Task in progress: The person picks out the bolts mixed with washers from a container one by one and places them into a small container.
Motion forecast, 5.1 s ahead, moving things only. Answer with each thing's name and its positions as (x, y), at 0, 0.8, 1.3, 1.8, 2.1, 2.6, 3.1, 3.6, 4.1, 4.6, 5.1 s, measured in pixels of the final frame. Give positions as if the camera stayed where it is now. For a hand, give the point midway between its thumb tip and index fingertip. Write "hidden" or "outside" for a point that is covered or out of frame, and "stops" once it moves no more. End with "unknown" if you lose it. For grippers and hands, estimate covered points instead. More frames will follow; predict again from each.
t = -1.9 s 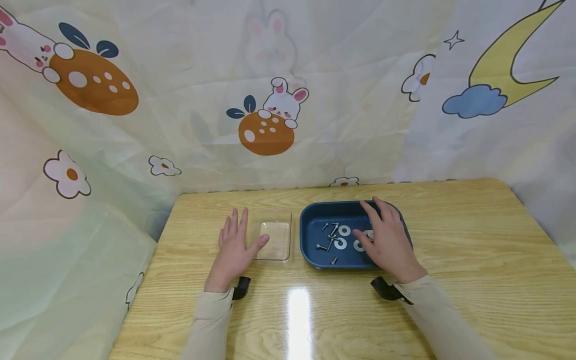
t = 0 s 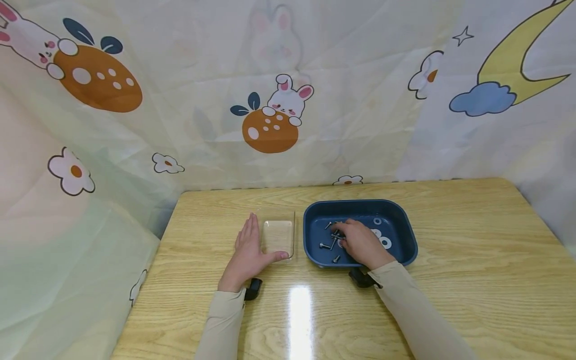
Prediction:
silver bolt: (336, 233) (336, 233) (339, 236) (338, 235) (337, 233) (332, 230) (318, 230) (304, 232) (292, 235) (284, 238) (282, 241)
right hand: (337, 237) (338, 238) (341, 236) (341, 234) (340, 233) (335, 231) (322, 233) (306, 236) (296, 238) (288, 240) (286, 242)

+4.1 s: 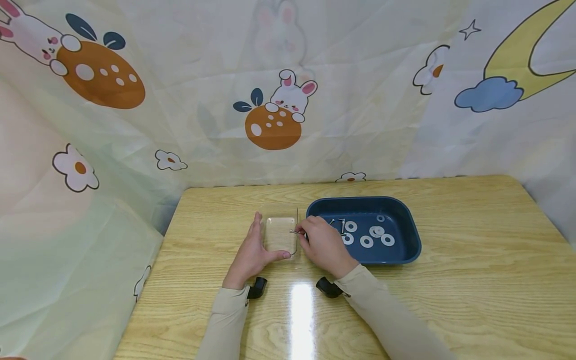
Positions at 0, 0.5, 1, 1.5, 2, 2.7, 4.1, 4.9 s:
silver bolt: (295, 232) (287, 235) (285, 238) (286, 246) hidden hidden hidden hidden
right hand: (299, 235) (291, 237) (289, 239) (288, 240) (291, 239) (303, 235) (335, 232) (343, 237)

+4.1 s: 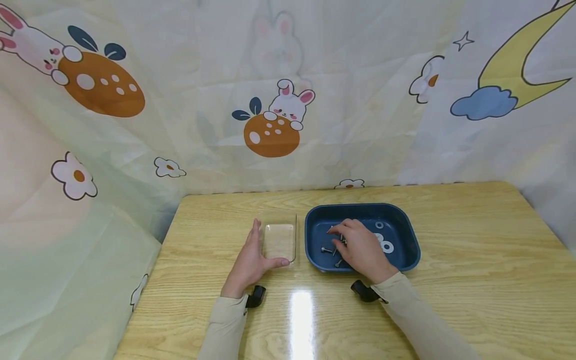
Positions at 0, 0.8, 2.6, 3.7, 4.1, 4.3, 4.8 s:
silver bolt: (342, 242) (342, 242) (343, 240) (342, 236) (341, 234) (338, 234) (332, 234)
right hand: (333, 239) (342, 243) (348, 242) (344, 238) (342, 236) (340, 236) (334, 236)

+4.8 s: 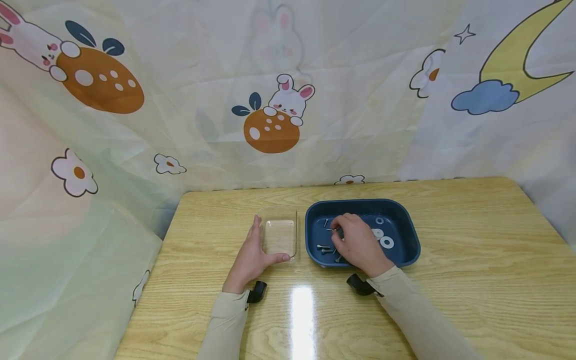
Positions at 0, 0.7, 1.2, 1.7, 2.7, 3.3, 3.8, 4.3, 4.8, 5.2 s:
silver bolt: (332, 230) (320, 229) (311, 230) (303, 231) (293, 235) (289, 238) (282, 248) stops
right hand: (335, 232) (321, 232) (314, 232) (306, 233) (294, 237) (290, 240) (290, 242) (298, 237) (315, 235) (326, 238)

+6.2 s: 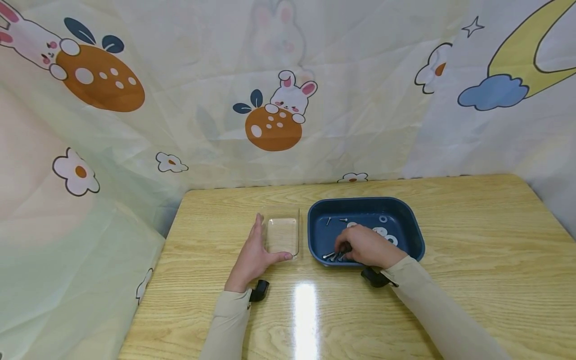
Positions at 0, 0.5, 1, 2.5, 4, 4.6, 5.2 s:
silver hex bolt: (341, 258) (341, 257) (342, 255) (324, 237) (290, 236) (293, 246) (289, 250)
right hand: (342, 257) (344, 260) (343, 258) (325, 238) (290, 238) (290, 242) (295, 241)

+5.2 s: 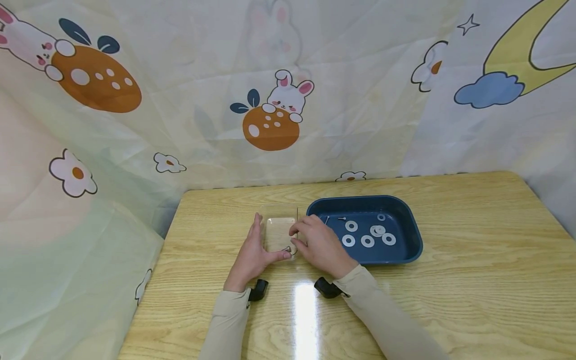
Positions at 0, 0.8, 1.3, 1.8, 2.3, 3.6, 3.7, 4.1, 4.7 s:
right hand: (293, 240) (318, 235) (328, 240) (331, 246) (333, 251) (337, 256) (337, 257) (335, 258) (333, 250)

